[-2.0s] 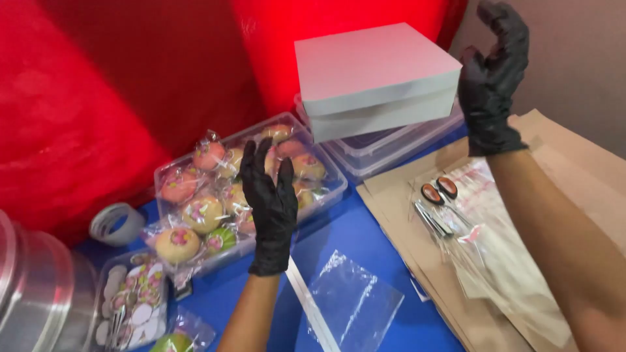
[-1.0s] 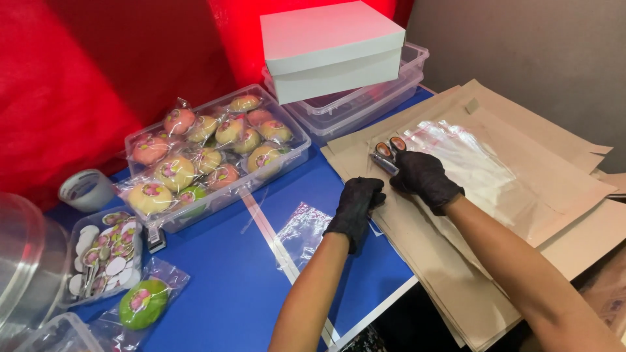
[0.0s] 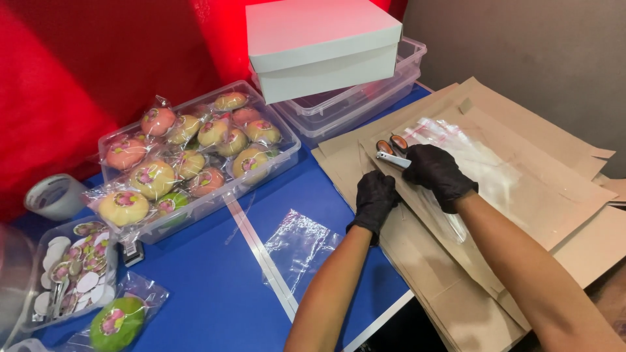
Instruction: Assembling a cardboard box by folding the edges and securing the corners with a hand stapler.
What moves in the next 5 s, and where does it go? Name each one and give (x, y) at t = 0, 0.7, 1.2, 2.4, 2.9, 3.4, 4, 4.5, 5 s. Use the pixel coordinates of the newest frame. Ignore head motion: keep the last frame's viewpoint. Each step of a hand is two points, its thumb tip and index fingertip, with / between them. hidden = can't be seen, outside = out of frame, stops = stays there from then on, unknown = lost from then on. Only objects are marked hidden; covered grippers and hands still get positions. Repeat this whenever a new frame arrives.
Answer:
brown cardboard sheet with folded edges: (425, 254) (395, 265) (203, 306) (325, 294) (336, 294) (299, 264) (320, 308) (329, 330) (323, 337)
metal hand stapler: (394, 159) (414, 158) hidden (411, 176) stops
single clear plastic bag: (301, 250) (301, 250) (301, 250) (382, 162) (421, 156) hidden hidden hidden hidden
left hand: (391, 177)/(389, 188) (291, 245)/(300, 246) outside (195, 285)/(189, 276) (220, 276)/(216, 269) (181, 285)/(174, 282) (195, 303)/(190, 290) (209, 336)/(202, 308) (212, 338)/(205, 326)
right hand: (399, 176)/(408, 153) (431, 172)/(433, 164) (371, 171)/(368, 154) (403, 153)/(396, 140) (440, 119)/(453, 79) outside (364, 161)/(372, 135) (262, 202)/(254, 197) (251, 229)/(241, 229)

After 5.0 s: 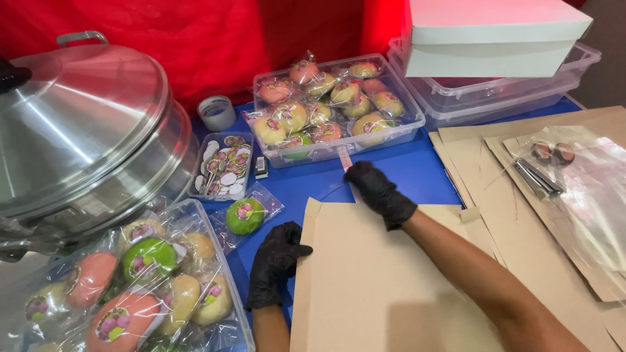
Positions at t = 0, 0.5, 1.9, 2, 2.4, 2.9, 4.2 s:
brown cardboard sheet with folded edges: (396, 291) (399, 287) (404, 283) (401, 283) (402, 279) (400, 279) (399, 275)
left hand: (310, 249)/(304, 240) (308, 241)/(301, 234) (317, 228)/(309, 205) (316, 224)/(307, 203) (316, 190)/(309, 188) (309, 195)/(306, 186) (310, 189)/(305, 183)
right hand: (351, 182)/(343, 179) (364, 192)/(362, 155) (378, 185)/(372, 168) (364, 191)/(362, 178) (364, 185)/(364, 179) (348, 189)/(346, 183) (332, 185)/(332, 173)

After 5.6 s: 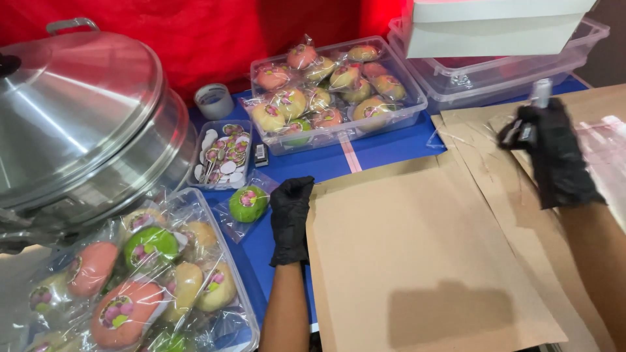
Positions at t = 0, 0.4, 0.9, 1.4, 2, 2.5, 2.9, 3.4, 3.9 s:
brown cardboard sheet with folded edges: (416, 262) (409, 262) (406, 253) (404, 248) stops
metal hand stapler: (536, 108) (336, 188) (344, 158) (339, 177) (349, 152) (333, 158) (329, 158) (336, 150) (335, 152)
left hand: (311, 185)/(310, 180) (315, 182)/(312, 176) (311, 171)/(307, 166) (310, 174)/(305, 167) (308, 176)/(304, 164) (308, 176)/(305, 168) (309, 175)/(304, 169) stops
right hand: (518, 109)/(533, 110) (332, 196)/(324, 196) (353, 152)/(331, 158) (327, 178)/(327, 184) (364, 135)/(340, 141) (312, 175)/(315, 161) (311, 176)/(315, 171) (318, 163)/(319, 165) (317, 169)/(319, 152)

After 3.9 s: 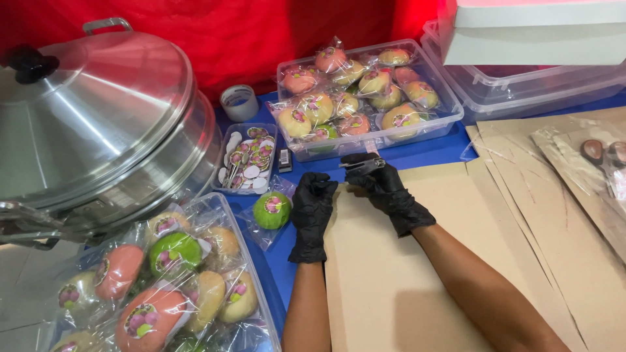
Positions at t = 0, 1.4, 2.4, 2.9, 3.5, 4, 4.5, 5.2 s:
metal hand stapler: (364, 165) (351, 174) (346, 179) (345, 179) (345, 179) (350, 176) (340, 183) (424, 132)
left hand: (335, 181)/(327, 175) (333, 183)/(327, 179) (343, 196)/(338, 176) (345, 191)/(337, 179) (344, 191)/(336, 181) (341, 195)/(330, 173) (324, 185)/(324, 172) (324, 181)/(325, 172)
right hand: (343, 180)/(346, 162) (337, 186)/(343, 186) (342, 187)/(342, 189) (341, 186)/(341, 191) (340, 189)/(341, 193) (339, 187)/(342, 188) (339, 192)/(335, 186) (425, 117)/(412, 120)

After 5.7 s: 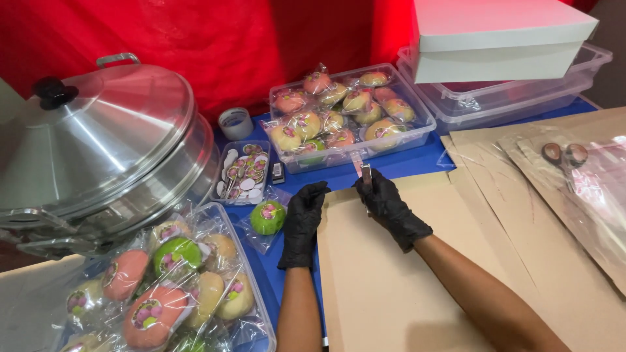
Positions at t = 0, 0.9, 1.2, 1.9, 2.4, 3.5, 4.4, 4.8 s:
metal hand stapler: (367, 184) (385, 187) (358, 181) (337, 186) (336, 179) (334, 179) (347, 181) (350, 173)
left hand: (321, 198)/(323, 183) (326, 200)/(321, 186) (329, 198)/(320, 188) (332, 202)/(323, 194) (324, 199)/(318, 190) (320, 199)/(312, 195) (325, 197)/(322, 193) (322, 193)/(321, 190)
right hand: (352, 183)/(356, 186) (384, 170)/(376, 176) (367, 171)/(357, 167) (324, 188)/(327, 170) (323, 188)/(328, 172) (321, 188)/(327, 174) (333, 195)/(332, 185) (332, 189)/(338, 184)

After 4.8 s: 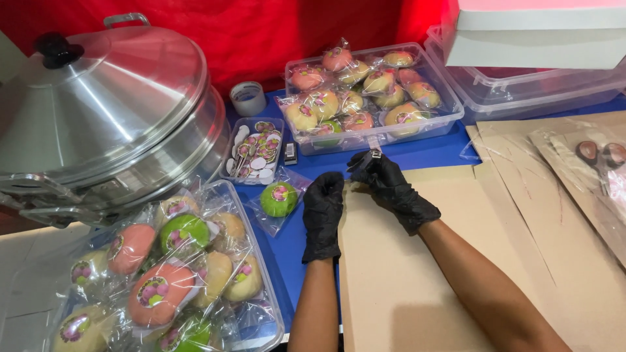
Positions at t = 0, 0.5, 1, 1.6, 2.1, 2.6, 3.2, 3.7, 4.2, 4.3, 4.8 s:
brown cardboard sheet with folded edges: (442, 269) (441, 268) (443, 268) (439, 270) (439, 268) (439, 269) (442, 273) (431, 274) (423, 263) (418, 263) (399, 288)
metal hand stapler: (372, 157) (369, 160) (362, 163) (357, 168) (355, 171) (356, 170) (363, 163) (441, 132) (469, 150) (458, 155) (429, 177)
left hand: (339, 177)/(337, 173) (340, 182)/(324, 160) (340, 183)/(324, 159) (359, 188)/(352, 164) (348, 182)/(346, 163) (349, 182)/(346, 168) (357, 195)/(341, 155) (335, 189)/(339, 172) (383, 179)/(382, 169) (392, 176)/(391, 167) (413, 187)/(407, 186)
right hand: (352, 174)/(358, 169) (351, 181)/(353, 175) (348, 185)/(353, 180) (343, 181)/(348, 176) (344, 182)/(347, 183) (347, 182)/(352, 183) (345, 173)/(355, 179) (423, 134)/(425, 131) (466, 149)/(463, 153) (445, 162)/(451, 150) (425, 185)/(422, 173)

